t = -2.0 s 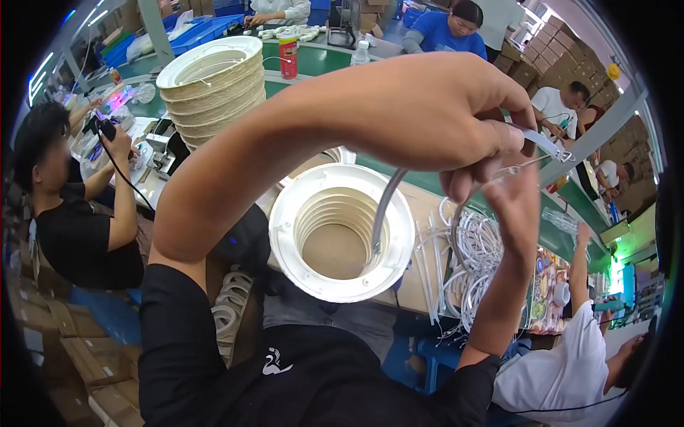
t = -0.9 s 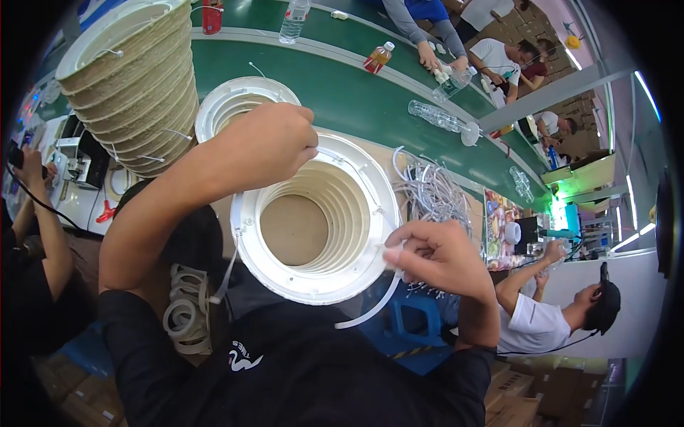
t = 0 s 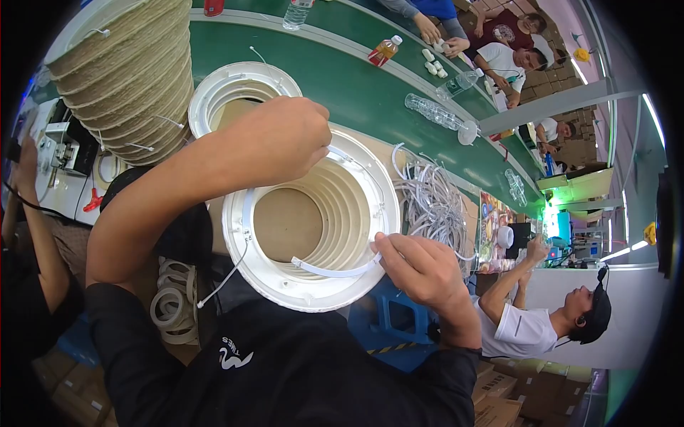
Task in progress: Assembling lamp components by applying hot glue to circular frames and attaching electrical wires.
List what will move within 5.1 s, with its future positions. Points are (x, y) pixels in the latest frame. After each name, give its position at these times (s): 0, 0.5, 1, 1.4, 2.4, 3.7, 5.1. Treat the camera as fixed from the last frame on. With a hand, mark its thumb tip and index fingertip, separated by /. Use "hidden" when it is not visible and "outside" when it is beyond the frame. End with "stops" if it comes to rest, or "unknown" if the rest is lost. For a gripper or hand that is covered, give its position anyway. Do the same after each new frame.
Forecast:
white LED strip with wire: (374, 194) (373, 193) (370, 194) (372, 191) (368, 193) (349, 180) (350, 170)
left hand: (319, 149)/(304, 147) (321, 149)/(308, 148) (321, 151)/(308, 149) (319, 148)/(312, 145) (307, 156)/(317, 146) (224, 214)/(307, 146) (222, 215)/(299, 133)
right hand: (387, 254)/(381, 239) (389, 267)/(378, 248) (386, 271)/(372, 253) (383, 268)/(370, 256) (372, 270)/(369, 265) (348, 273)/(356, 259) (426, 233)/(414, 230)

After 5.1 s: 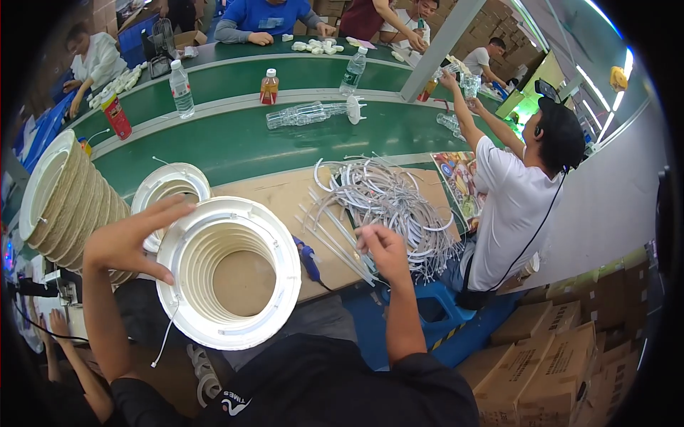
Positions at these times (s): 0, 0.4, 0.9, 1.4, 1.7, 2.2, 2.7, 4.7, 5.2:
blue hot glue gun: (308, 259) (308, 259) (317, 248) (335, 222) (205, 236) (192, 234) (196, 236) (175, 284) (177, 283)
left hand: (167, 297)/(192, 212) (122, 272)/(129, 254) (171, 289)/(179, 282) (190, 273)/(199, 273) (195, 275)/(204, 276) stops
right hand: (366, 230)/(356, 233) (321, 285)/(329, 259) (312, 260)/(315, 246) (367, 244)/(348, 226) (240, 256)/(263, 247) (225, 253)/(252, 246) (231, 257)/(257, 246) (219, 309)/(251, 281) (225, 309)/(250, 281)

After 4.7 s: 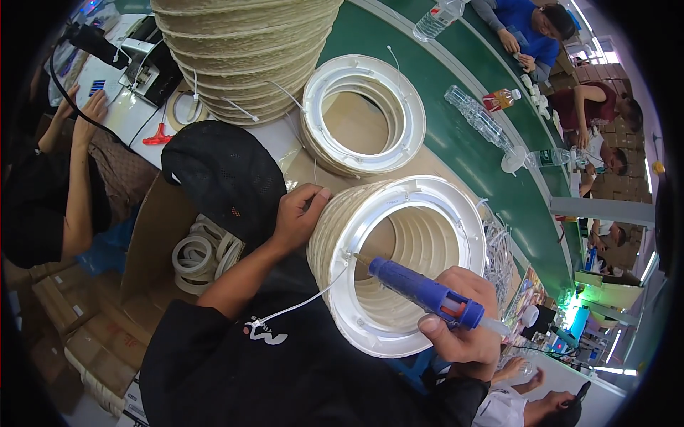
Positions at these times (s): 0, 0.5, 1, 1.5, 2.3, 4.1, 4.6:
blue hot glue gun: (424, 292) (425, 293) (469, 293) (487, 271) (487, 274) (488, 322) (490, 321)
right hand: (414, 327)/(436, 305) (416, 328)/(436, 304) (448, 316)/(465, 293) (475, 285)/(485, 287) (474, 287)/(487, 297) (477, 339)/(491, 340) (481, 337)/(493, 337)

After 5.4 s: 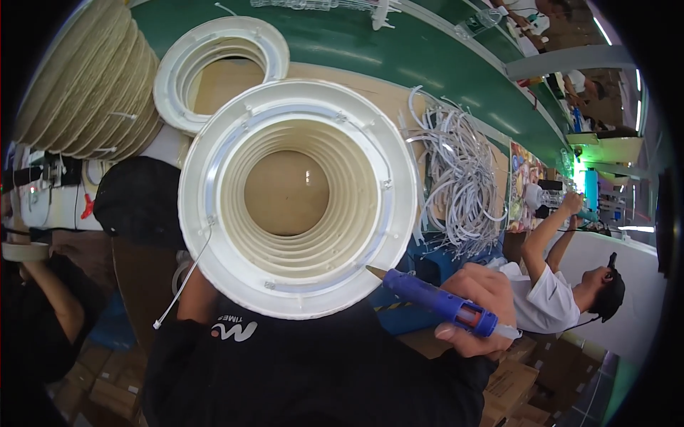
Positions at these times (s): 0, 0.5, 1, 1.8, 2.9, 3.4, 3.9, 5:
white LED strip with wire: (374, 147) (374, 147) (374, 147) (374, 147) (374, 147) (374, 147) (374, 147) (391, 76)
white circular lamp frame: (297, 200) (297, 200) (297, 200) (297, 200) (297, 200) (297, 200) (297, 200) (301, 161)
blue hot glue gun: (438, 302) (426, 296) (430, 301) (426, 316) (367, 324) (364, 317) (362, 312) (486, 173)
left hand: (226, 184)/(228, 180) (223, 190)/(225, 184) (232, 184)/(236, 178) (226, 172)/(232, 167) (222, 167)/(230, 169) (222, 166)/(230, 167) unknown
right hand: (428, 339)/(446, 299) (414, 330)/(441, 304) (419, 333)/(446, 308) (416, 356)/(430, 307) (363, 367)/(386, 318) (362, 360)/(383, 314) (360, 351)/(369, 307) (502, 182)/(471, 172)

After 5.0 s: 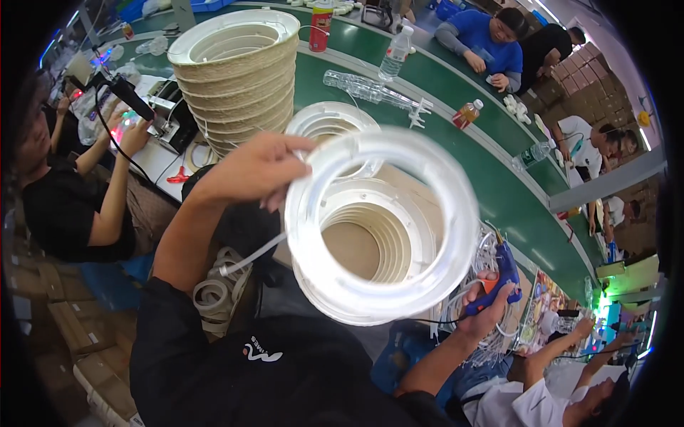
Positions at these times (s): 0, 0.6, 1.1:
white LED strip with wire: (449, 187) (379, 120) (375, 128)
white circular lamp frame: (382, 221) (343, 133) (336, 140)
blue hot glue gun: (502, 278) (477, 280) (441, 261)
left hand: (306, 172)/(326, 161) (297, 135)/(302, 130) (287, 168)/(280, 156)
right hand: (513, 286)/(491, 276) (490, 289)/(468, 282) (435, 277)/(437, 264)

